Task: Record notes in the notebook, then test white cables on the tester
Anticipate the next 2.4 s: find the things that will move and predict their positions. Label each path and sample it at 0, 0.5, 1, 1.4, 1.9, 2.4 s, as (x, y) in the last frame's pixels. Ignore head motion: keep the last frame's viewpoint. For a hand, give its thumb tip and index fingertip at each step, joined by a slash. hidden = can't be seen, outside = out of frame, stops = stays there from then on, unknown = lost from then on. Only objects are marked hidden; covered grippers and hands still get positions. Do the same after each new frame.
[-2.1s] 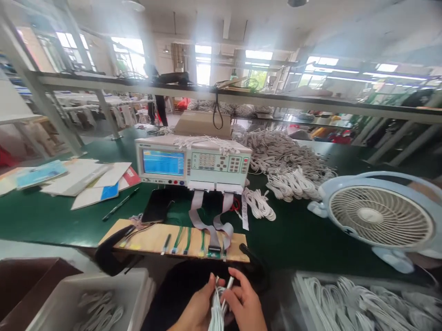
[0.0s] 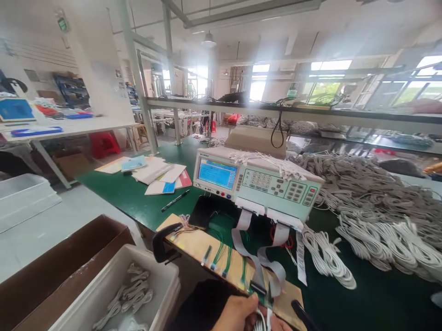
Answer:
coiled white cable: (262, 322) outside outside outside outside outside
left hand: (254, 289)/(263, 314) (263, 319)/outside (249, 316)/(255, 330) (257, 317)/outside (253, 311)/(250, 322) (259, 310)/(253, 322)

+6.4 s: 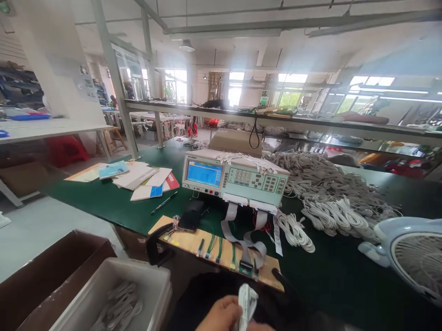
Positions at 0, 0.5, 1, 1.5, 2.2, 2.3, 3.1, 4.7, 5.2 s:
coiled white cable: (246, 305) (246, 313) outside (256, 316) (253, 311) (253, 310) (251, 301) hidden hidden
left hand: (247, 304)/(248, 307) (256, 317)/(247, 293) (260, 313)/(253, 310) (246, 287)/(245, 290) (248, 283)/(245, 288) (248, 282)/(245, 288) (245, 267)/(247, 284) (288, 280)/(281, 281) outside

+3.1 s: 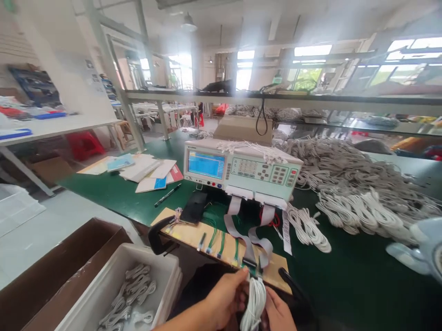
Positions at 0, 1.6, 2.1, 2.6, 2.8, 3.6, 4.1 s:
coiled white cable: hidden hidden hidden outside (245, 330) outside outside
left hand: (247, 267)/(250, 285) (297, 284)/(289, 283) outside outside (256, 323)/(253, 312) (261, 327)/(255, 298) (254, 293)/(249, 299)

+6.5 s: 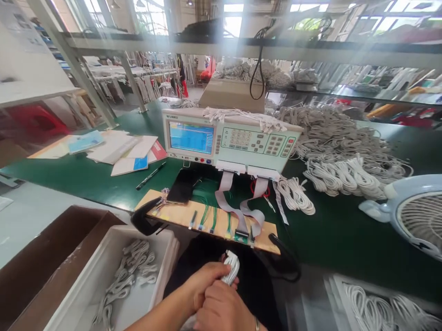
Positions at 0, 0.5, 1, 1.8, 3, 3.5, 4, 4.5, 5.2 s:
coiled white cable: (229, 271) (243, 285) (251, 284) (252, 277) (251, 283) hidden hidden hidden hidden
coiled white cable: hidden hidden hidden hidden hidden hidden outside (252, 305) (244, 290)
left hand: (229, 265)/(233, 278) (262, 301)/(249, 270) (247, 258)/(248, 267) (247, 252)/(242, 255) (246, 252)/(246, 264) unknown
right hand: (203, 316)/(206, 316) (254, 275)/(251, 269) (256, 259)/(250, 253) (256, 252)/(247, 247) (250, 255)/(245, 267) outside outside (265, 289)/(257, 269) (248, 273)/(246, 270)

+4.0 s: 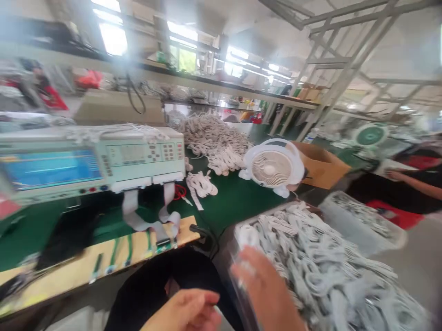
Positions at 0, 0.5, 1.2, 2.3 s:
coiled white cable: (247, 246) (177, 289) (172, 284) (172, 265)
left hand: (202, 283)/(217, 290) (176, 276)/(184, 267) (174, 264)/(174, 265) (166, 247)/(165, 258)
right hand: (247, 282)/(239, 271) (187, 266)/(180, 256) (172, 265)/(173, 264) (176, 247)/(172, 246)

